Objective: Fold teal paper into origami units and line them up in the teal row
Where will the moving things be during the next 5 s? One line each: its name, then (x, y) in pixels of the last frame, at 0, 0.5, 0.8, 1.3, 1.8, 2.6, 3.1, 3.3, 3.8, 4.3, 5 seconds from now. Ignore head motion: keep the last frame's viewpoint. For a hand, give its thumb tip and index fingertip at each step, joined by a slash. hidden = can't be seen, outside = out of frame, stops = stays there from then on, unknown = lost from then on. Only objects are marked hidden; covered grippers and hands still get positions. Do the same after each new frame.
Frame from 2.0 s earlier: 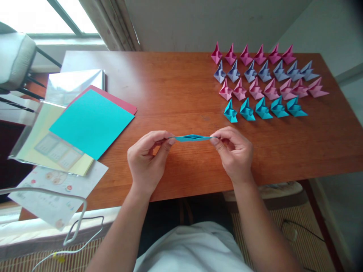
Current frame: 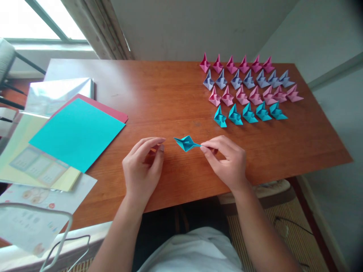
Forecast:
teal origami boat: (187, 144) (303, 111) (292, 110) (286, 109) stops
teal paper sheet: (78, 134) (78, 134) (78, 134) (78, 134) (78, 134) (78, 134) (70, 124) (70, 122) (164, 145) (168, 152) (170, 166)
left hand: (162, 147)/(167, 143) (167, 149)/(171, 146) (169, 148)/(172, 145) (169, 148)/(172, 145) (168, 147)/(171, 146) (121, 141)/(109, 125) (99, 136)/(97, 137) (91, 135)/(84, 136) (162, 172)/(168, 168) (178, 179)/(180, 178) (152, 177)/(157, 164)
right hand: (203, 148)/(200, 150) (307, 122)/(312, 119) (298, 118)/(300, 118) (291, 118)/(294, 117) (296, 114)/(296, 116) (201, 158)/(198, 165) (198, 159)/(197, 166) (198, 159)/(196, 166) (198, 164)/(194, 148) (194, 176)/(187, 176) (198, 161)/(194, 162)

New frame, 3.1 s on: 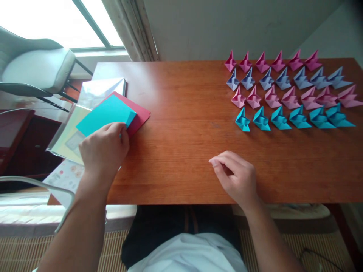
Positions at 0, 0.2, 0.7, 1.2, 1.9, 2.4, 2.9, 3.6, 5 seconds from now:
teal paper sheet: (106, 116) (106, 114) (182, 142) (184, 150) (184, 163) (188, 157) (192, 157) (188, 156) (192, 154)
left hand: (126, 128)/(124, 128) (121, 126)/(115, 126) (177, 168)/(182, 165) (191, 178)/(193, 177) (167, 171)/(173, 159) (205, 196)/(210, 176) (206, 190)/(208, 170) (205, 189)/(204, 167) (179, 150)/(173, 148)
right hand: (214, 161)/(211, 168) (214, 161)/(211, 168) (214, 166)/(211, 149) (207, 177)/(200, 176) (214, 163)/(209, 164) (216, 157)/(211, 156) (223, 155)/(219, 147) (207, 158)/(207, 149) (216, 148)/(219, 145)

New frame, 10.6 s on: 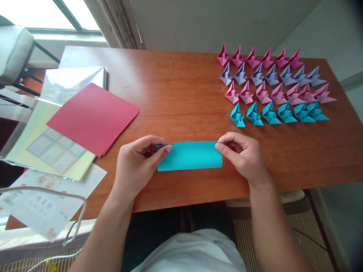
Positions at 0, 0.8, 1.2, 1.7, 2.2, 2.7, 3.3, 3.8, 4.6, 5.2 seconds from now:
teal paper sheet: (189, 156) (189, 152) (191, 152) (193, 154) (189, 147) (189, 148) (188, 148) stops
left hand: (172, 148)/(168, 148) (168, 144)/(168, 146) (173, 145)/(182, 145) (180, 152)/(183, 155) (197, 197)/(191, 158) (179, 205)/(194, 163) (179, 202)/(193, 164) (158, 206)/(154, 167) (199, 206)/(190, 167) (200, 206)/(184, 168)
right hand: (214, 145)/(217, 148) (209, 141)/(213, 146) (208, 140)/(201, 140) (199, 146)/(195, 150) (204, 178)/(192, 158) (206, 182)/(186, 163) (208, 186)/(195, 166) (206, 183)/(196, 165) (226, 180)/(212, 163) (221, 178)/(211, 163)

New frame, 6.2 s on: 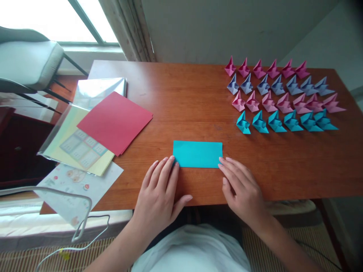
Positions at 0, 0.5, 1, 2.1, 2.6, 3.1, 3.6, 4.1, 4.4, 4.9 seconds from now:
teal paper sheet: (197, 154) (199, 170) (198, 175) (212, 151) (205, 151) (202, 146) (198, 152) (200, 165) stops
left hand: (189, 195)/(180, 164) (191, 182)/(187, 158) (190, 175)/(192, 158) (201, 160)/(201, 152) (192, 157)/(190, 163) (193, 155)/(193, 158) (190, 154)/(187, 143) (194, 156)/(193, 159) stops
right hand: (226, 180)/(217, 164) (210, 210)/(202, 204) (202, 206)/(197, 198) (218, 140)/(215, 137) (212, 141)/(212, 141) (209, 145)/(210, 145) (203, 149)/(204, 145) (200, 154)/(199, 152) stops

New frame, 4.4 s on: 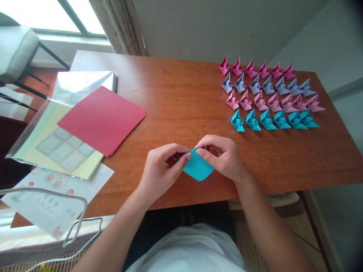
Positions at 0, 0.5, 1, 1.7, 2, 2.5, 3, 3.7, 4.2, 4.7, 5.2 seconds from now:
teal paper sheet: (197, 166) (197, 165) (198, 169) (194, 160) (191, 161) (192, 160) (192, 162) (199, 157) (201, 153) stops
left hand: (192, 155)/(191, 160) (192, 155)/(191, 160) (192, 157)/(192, 162) (190, 152)/(185, 152) (186, 149)/(182, 151) (185, 148)/(184, 148) (184, 145)/(183, 149) (191, 153)/(186, 158) (193, 154)/(187, 161) (188, 149)/(172, 167) (191, 152)/(177, 168)
right hand: (197, 152)/(197, 154) (196, 150)/(197, 153) (196, 153)/(198, 157) (205, 149)/(209, 155) (203, 150)/(208, 157) (205, 148)/(210, 155) (206, 147)/(211, 155) (214, 142)/(218, 150) stops

